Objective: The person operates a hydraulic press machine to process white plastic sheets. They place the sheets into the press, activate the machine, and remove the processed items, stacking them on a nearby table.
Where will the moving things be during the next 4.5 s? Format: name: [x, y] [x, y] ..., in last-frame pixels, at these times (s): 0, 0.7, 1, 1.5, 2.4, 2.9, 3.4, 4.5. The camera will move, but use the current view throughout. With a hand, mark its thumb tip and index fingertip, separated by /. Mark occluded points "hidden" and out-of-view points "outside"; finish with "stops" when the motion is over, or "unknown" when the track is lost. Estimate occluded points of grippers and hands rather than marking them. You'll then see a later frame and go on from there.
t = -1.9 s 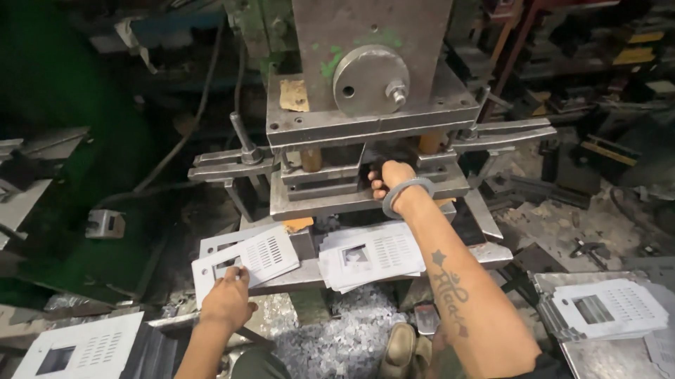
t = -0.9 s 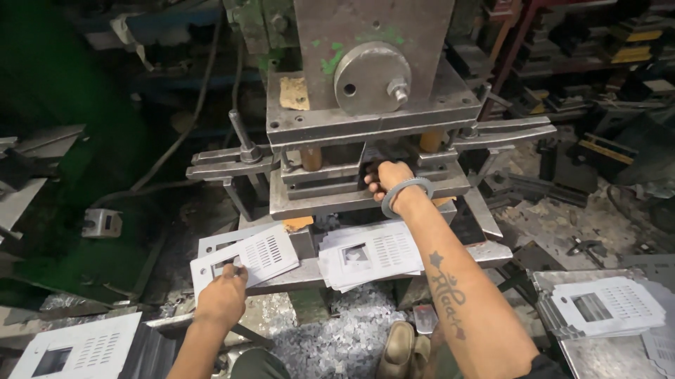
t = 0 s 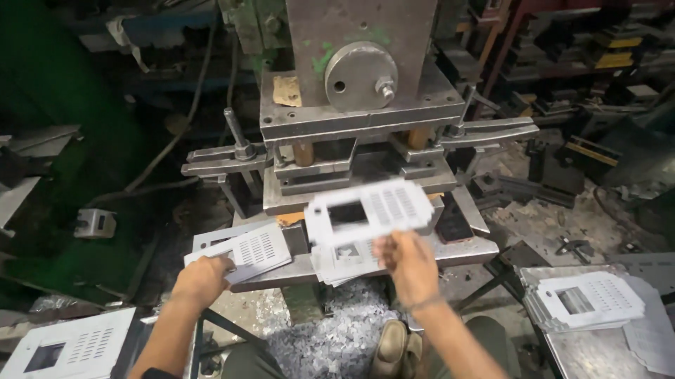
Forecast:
white slotted sheet: [368, 211] [368, 246] [368, 246] [368, 246] [368, 246] [368, 246] [368, 246] hidden
white slotted sheet: [241, 256] [314, 312] [377, 237] [375, 162] [375, 154] [375, 151] [374, 158] [367, 244]
white slotted sheet: hidden [243, 255] [243, 255] [243, 255] [243, 255] [243, 255] [243, 255] [323, 289]
left hand: [228, 287]/[231, 268] [302, 353]/[307, 320] [292, 264]/[289, 245] [255, 286]/[253, 252] [250, 286]/[254, 253] [241, 286]/[254, 253] [235, 276]/[254, 255] [308, 316]/[310, 276]
right hand: [398, 230]/[386, 233] [338, 320]/[325, 323] [390, 246]/[385, 237] [379, 184]/[372, 186] [375, 168]/[368, 168] [373, 162]/[368, 167] [381, 163]/[374, 159] [345, 295]/[337, 292]

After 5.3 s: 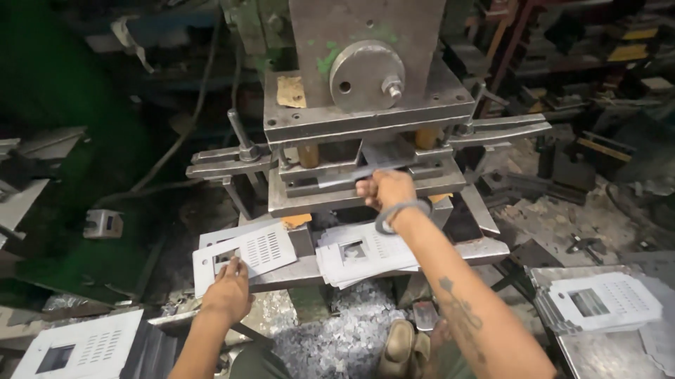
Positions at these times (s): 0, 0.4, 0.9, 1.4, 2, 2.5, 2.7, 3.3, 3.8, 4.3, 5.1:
white slotted sheet: [369, 168] [373, 158] [377, 156] [376, 155] [369, 168] [369, 244] stops
white slotted sheet: [245, 257] [245, 257] [245, 257] [245, 259] [248, 293] [280, 294] [323, 275] [372, 165] [377, 155] [373, 153] [373, 159]
left hand: [251, 298]/[239, 261] [250, 300]/[238, 260] [249, 296]/[241, 261] [233, 289]/[238, 268] [238, 321]/[240, 297] [264, 344]/[266, 312] [319, 319]/[319, 287] [265, 303]/[250, 263] [266, 307]/[251, 263] [265, 310]/[251, 264] [253, 297]/[251, 265]
right hand: [376, 170]/[369, 176] [380, 162]/[373, 166] [382, 168]/[378, 168] [382, 168]/[379, 167] [381, 175]/[378, 179] [384, 288]/[379, 299] [351, 295]/[340, 291] [394, 175]/[391, 182] [380, 167]/[370, 172] [375, 168]/[368, 166] [377, 167]/[368, 163]

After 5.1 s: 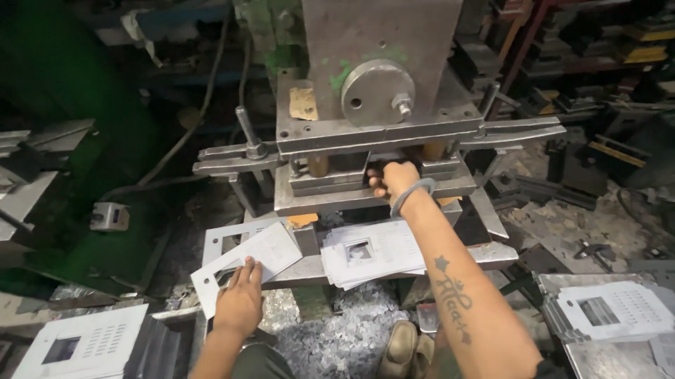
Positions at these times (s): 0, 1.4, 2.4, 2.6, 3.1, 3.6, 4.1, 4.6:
white slotted sheet: [382, 161] hidden [374, 249] [374, 249] [374, 249] [374, 249] [374, 249] hidden
white slotted sheet: [246, 266] [389, 233] [384, 154] [385, 156] [381, 156] [382, 161] [372, 187] [382, 250]
white slotted sheet: hidden [246, 265] [246, 265] [246, 265] [246, 265] [246, 265] [246, 265] [262, 258]
left hand: [258, 298]/[256, 265] [285, 297]/[274, 254] [269, 310]/[254, 262] [269, 311]/[255, 262] [266, 310]/[254, 262] [266, 306]/[255, 261] [254, 294]/[252, 264] [248, 292]/[253, 268]
right hand: [386, 169]/[376, 165] [407, 252]/[399, 254] [390, 158]/[380, 161] [388, 168]/[379, 166] [383, 171]/[375, 172] [386, 168]/[376, 169] [393, 199]/[385, 206] [413, 277]/[405, 292]

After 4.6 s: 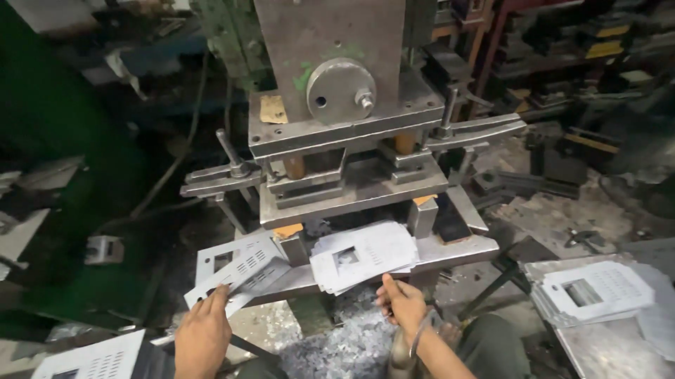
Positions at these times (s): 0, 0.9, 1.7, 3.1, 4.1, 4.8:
white slotted sheet: [232, 275] [334, 259] [341, 169] [342, 164] [340, 165] [341, 254]
white slotted sheet: [251, 284] [251, 284] [251, 284] [251, 284] [251, 284] [214, 286]
left hand: [220, 311]/[223, 286] [263, 311]/[224, 263] [234, 322]/[223, 277] [237, 323]/[222, 276] [218, 308]/[223, 280] [193, 327]/[212, 292]
right hand: [385, 277]/[379, 293] [353, 268]/[348, 265] [339, 170]/[331, 181] [346, 175]/[340, 170] [347, 171]/[342, 173] [338, 297]/[331, 302]

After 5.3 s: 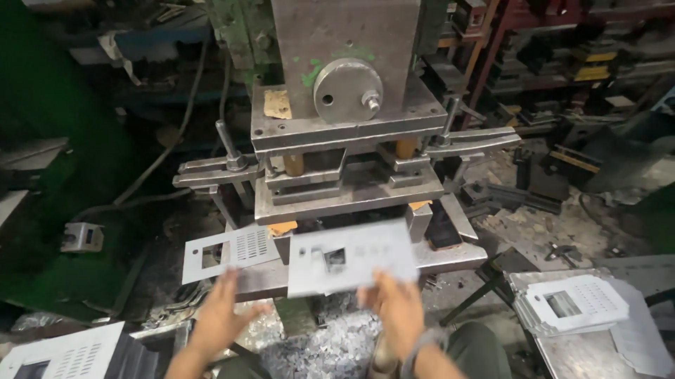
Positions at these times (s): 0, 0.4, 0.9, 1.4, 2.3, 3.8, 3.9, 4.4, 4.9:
white slotted sheet: [352, 258] [354, 181] [353, 190] [359, 170] [356, 166] [354, 192] [358, 210] [353, 257] [353, 257]
white slotted sheet: [231, 253] [231, 253] [231, 253] [231, 253] [231, 253] [236, 269] [233, 273] [281, 308] [357, 224]
left hand: [268, 312]/[237, 267] [263, 304]/[235, 263] [265, 309]/[236, 265] [268, 311]/[236, 268] [267, 313]/[233, 269] [241, 303]/[232, 288] [245, 308]/[234, 292] [285, 370]/[280, 351] [269, 293]/[244, 266]
right hand: [379, 273]/[372, 269] [385, 193]/[381, 194] [364, 191]/[367, 196] [368, 175]/[366, 172] [365, 180]/[361, 176] [375, 202]/[370, 210] [383, 230]/[379, 240] [357, 309]/[349, 314] [379, 231]/[373, 229]

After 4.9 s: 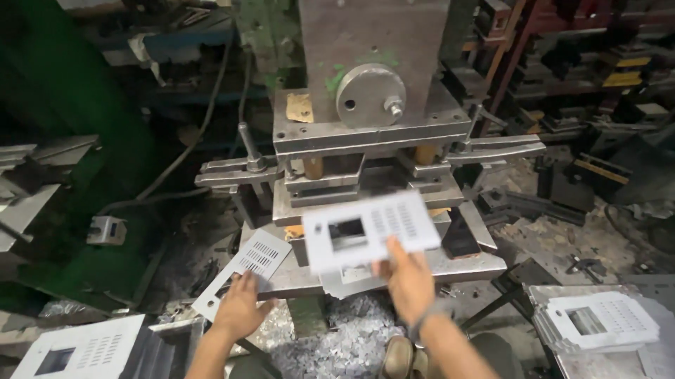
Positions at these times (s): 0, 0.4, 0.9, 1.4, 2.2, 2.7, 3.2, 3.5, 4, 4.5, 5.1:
white slotted sheet: [370, 231] [372, 184] [373, 175] [376, 173] [371, 172] [387, 239] [373, 263] stops
white slotted sheet: [243, 274] [243, 274] [243, 274] [243, 274] [243, 274] [242, 281] [248, 283] [325, 308] [374, 192] [376, 169] [374, 169]
left hand: [277, 296]/[252, 268] [272, 310]/[254, 273] [270, 313]/[251, 275] [268, 313]/[253, 273] [257, 306]/[256, 287] [268, 302]/[256, 284] [232, 316]/[243, 291] [321, 350]/[326, 325] [281, 313]/[269, 269] stops
right hand: [392, 238]/[385, 236] [376, 198]/[368, 204] [380, 182]/[373, 184] [379, 187]/[370, 184] [382, 180]/[374, 174] [410, 263]/[403, 268] [374, 306]/[368, 321] [342, 309]/[326, 318] [386, 191]/[380, 196] [376, 175]/[369, 179] [377, 178]/[375, 182]

